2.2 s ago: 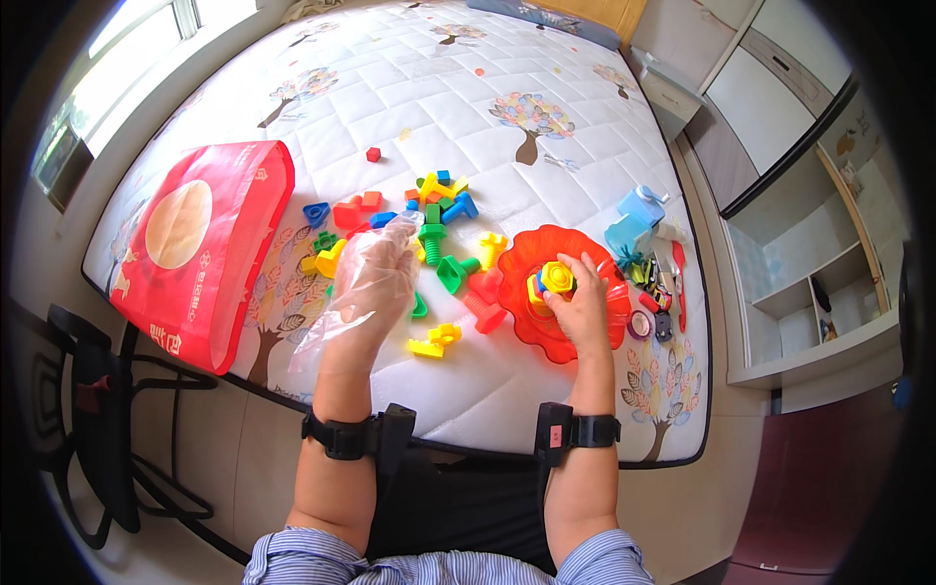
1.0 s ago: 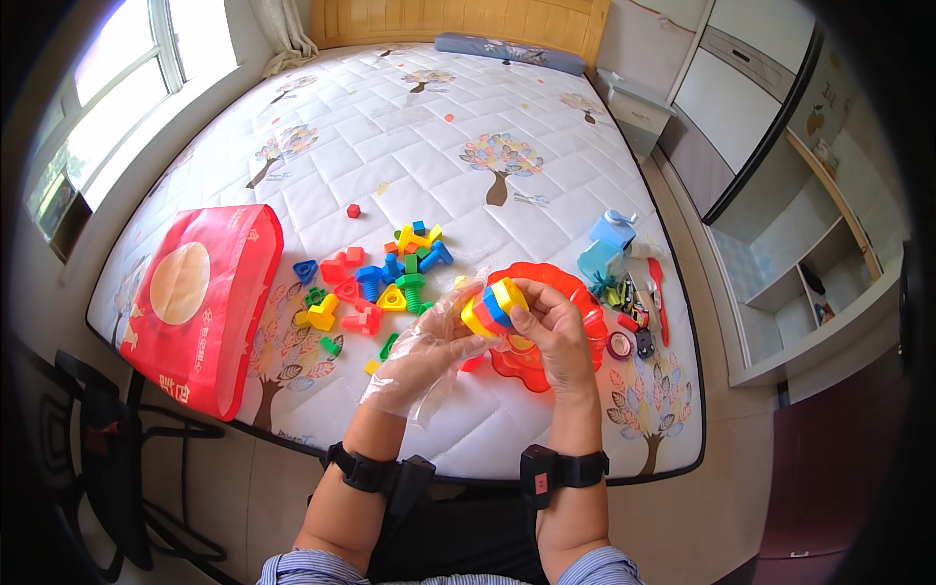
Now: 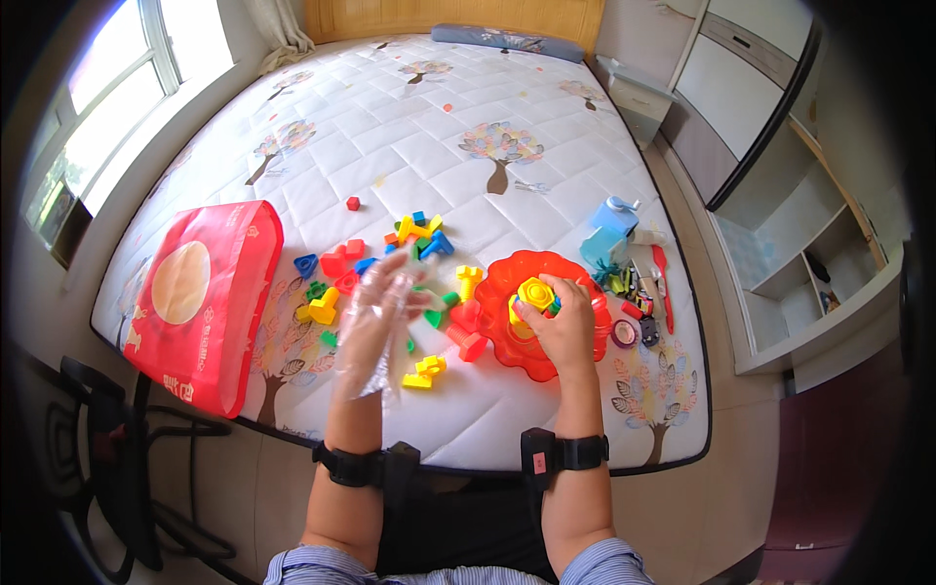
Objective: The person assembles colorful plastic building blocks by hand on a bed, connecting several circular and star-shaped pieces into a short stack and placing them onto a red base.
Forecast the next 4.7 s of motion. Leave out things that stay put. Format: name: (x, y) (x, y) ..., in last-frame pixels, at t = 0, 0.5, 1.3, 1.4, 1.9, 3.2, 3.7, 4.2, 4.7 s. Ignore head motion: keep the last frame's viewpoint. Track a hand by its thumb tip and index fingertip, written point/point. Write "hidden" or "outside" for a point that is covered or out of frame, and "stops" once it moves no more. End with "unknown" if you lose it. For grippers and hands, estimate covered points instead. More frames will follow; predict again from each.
yellow bolt with stacked colorful nuts: (534, 297) (523, 302) (511, 300) stops
green bolt with triangular head: (412, 279) (412, 279) (404, 254) (434, 260) (477, 312) (481, 306) (481, 304) (489, 299) (512, 293)
left hand: (391, 297)/(392, 276) (342, 295)/(333, 279) (401, 302)/(404, 286) (427, 315)/(431, 302) (457, 346)/(463, 345) (361, 311)/(358, 298) (379, 323)/(376, 308) (286, 316)/(278, 304) (328, 339)/(322, 326)
right hand: (506, 317)/(526, 291) (513, 318)/(529, 294) (498, 318)/(501, 300) (488, 315)/(494, 294) (480, 321)/(473, 298) (496, 315)/(489, 302) (497, 315)/(493, 301) (506, 309)/(504, 295) (524, 308)/(524, 294)

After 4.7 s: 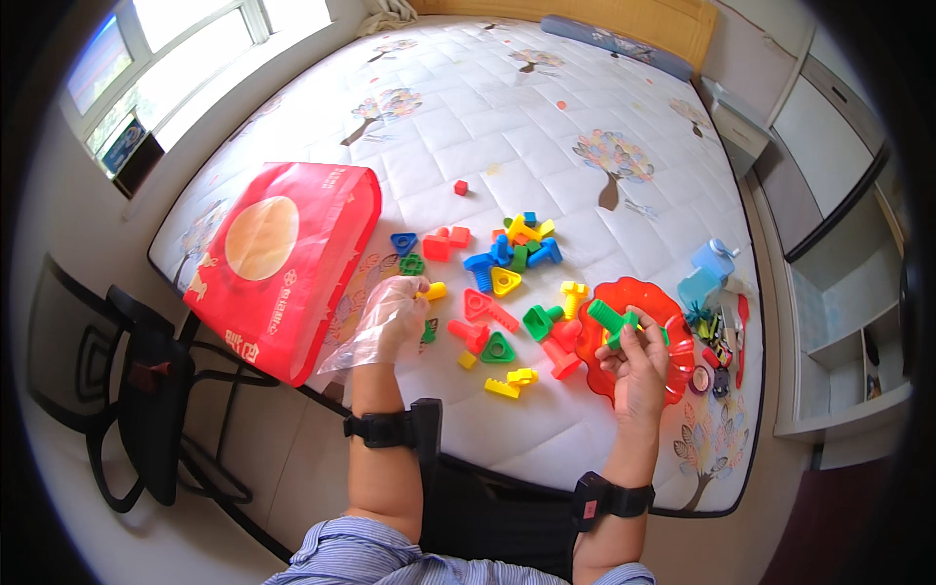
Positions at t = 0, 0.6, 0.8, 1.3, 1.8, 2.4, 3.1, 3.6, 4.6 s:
green bolt with triangular head: (613, 320) (617, 320) (617, 319) (614, 318) (614, 318) (612, 316) (591, 329) (533, 355) hidden
yellow star-shaped nut: (522, 377) (522, 377) (522, 377) (522, 377) (522, 377) (522, 377) (474, 327) (438, 290) (446, 291)
red bolt with hexagonal head: (560, 358) (560, 358) (560, 358) (560, 358) (560, 358) (513, 308) stops
left hand: (407, 318)/(402, 305) (472, 320)/(469, 299) (527, 357)/(529, 334) (528, 360)/(527, 338) (519, 355)/(517, 328) (473, 319)/(474, 308) (506, 372)/(508, 370) (426, 302)/(425, 281) (443, 315)/(437, 284)
right hand: (613, 332)/(614, 317) (619, 332)/(619, 319) (618, 332)/(619, 319) (615, 330)/(616, 318) (614, 329)/(616, 316) (615, 324)/(614, 312) (590, 336)/(595, 323) (524, 373)/(534, 350) (481, 336)/(496, 314)

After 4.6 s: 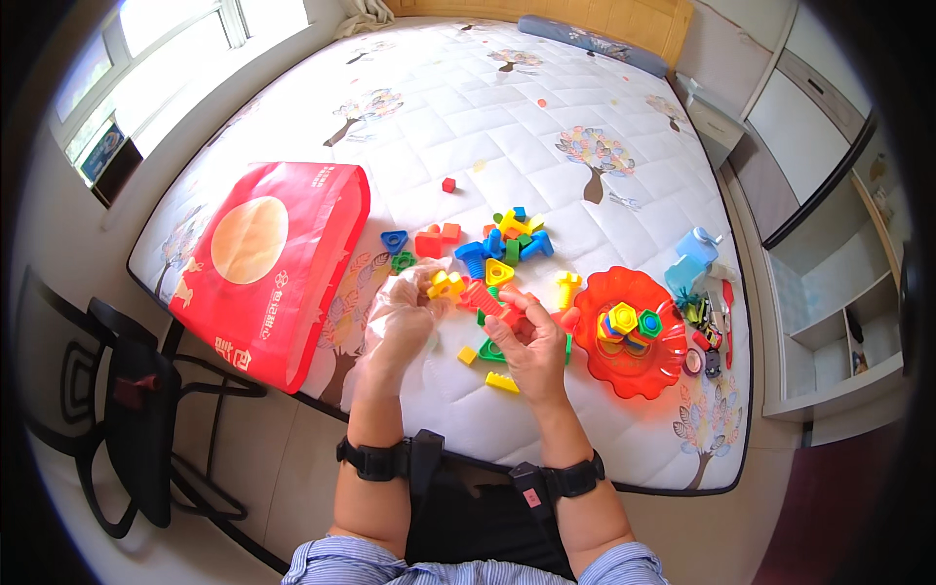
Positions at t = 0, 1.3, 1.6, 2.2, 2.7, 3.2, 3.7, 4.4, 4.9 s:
yellow star-shaped nut: (446, 285) (502, 289) (506, 288) (521, 289) (531, 295) (549, 300) (551, 311) (567, 312) (564, 306)
red bolt with star-shaped head: (490, 304) (501, 317) (502, 320) (511, 314) (527, 317) (546, 314) (544, 300) stops
left hand: (435, 313)/(427, 282) (448, 303)/(433, 259) (457, 306)/(451, 267) (445, 304)/(435, 271) (485, 314)/(482, 279) (484, 304)/(471, 271) (492, 307)/(489, 280) (532, 323)/(527, 289) (527, 319)/(524, 294)
right hand: (474, 332)/(487, 310) (503, 323)/(488, 311) (501, 326)/(499, 313) (510, 326)/(509, 310) (521, 333)/(526, 314) (537, 335)/(549, 309) (534, 345)/(553, 315) (541, 347)/(553, 318) (528, 344)/(549, 310)

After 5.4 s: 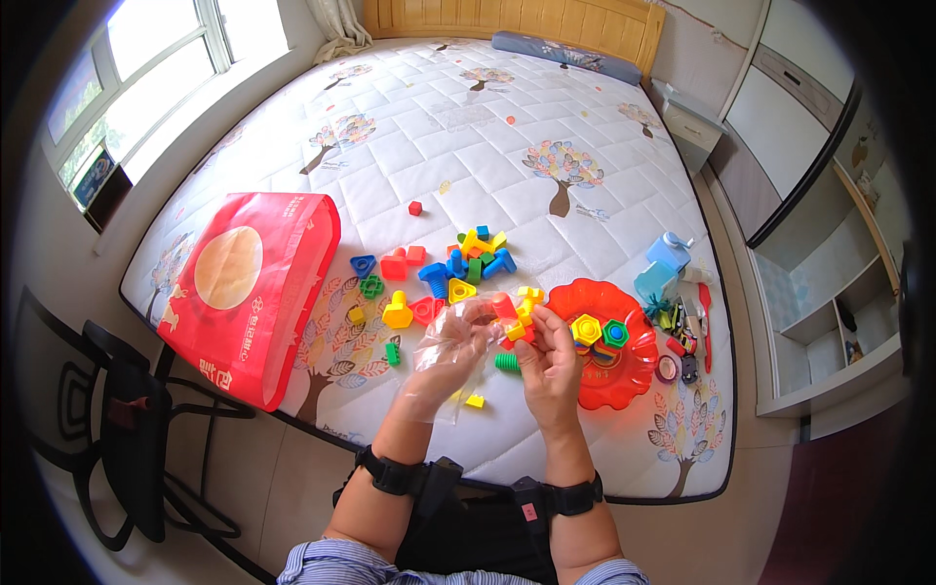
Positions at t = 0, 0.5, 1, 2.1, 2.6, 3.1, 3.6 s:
yellow star-shaped nut: (516, 322) (510, 332) (506, 336) (541, 320) (540, 321) (542, 326) (564, 320)
red bolt with star-shaped head: (507, 313) (506, 326) (502, 327) (539, 315) (536, 316) (539, 320) (563, 312)
green triangular nut: (460, 366) (460, 366) (460, 366) (460, 366) (460, 366) (460, 366) (483, 362)
left hand: (487, 337)/(483, 312) (489, 354)/(496, 315) (487, 364)/(489, 316) (342, 313)/(335, 305) (400, 300)/(398, 294) (448, 390)/(455, 363) (473, 389)/(470, 378)
right hand: (499, 354)/(521, 319) (510, 362)/(521, 325) (485, 375)/(506, 337) (539, 342)/(538, 317) (538, 338)/(536, 317) (529, 354)/(545, 321) (554, 344)/(569, 314)

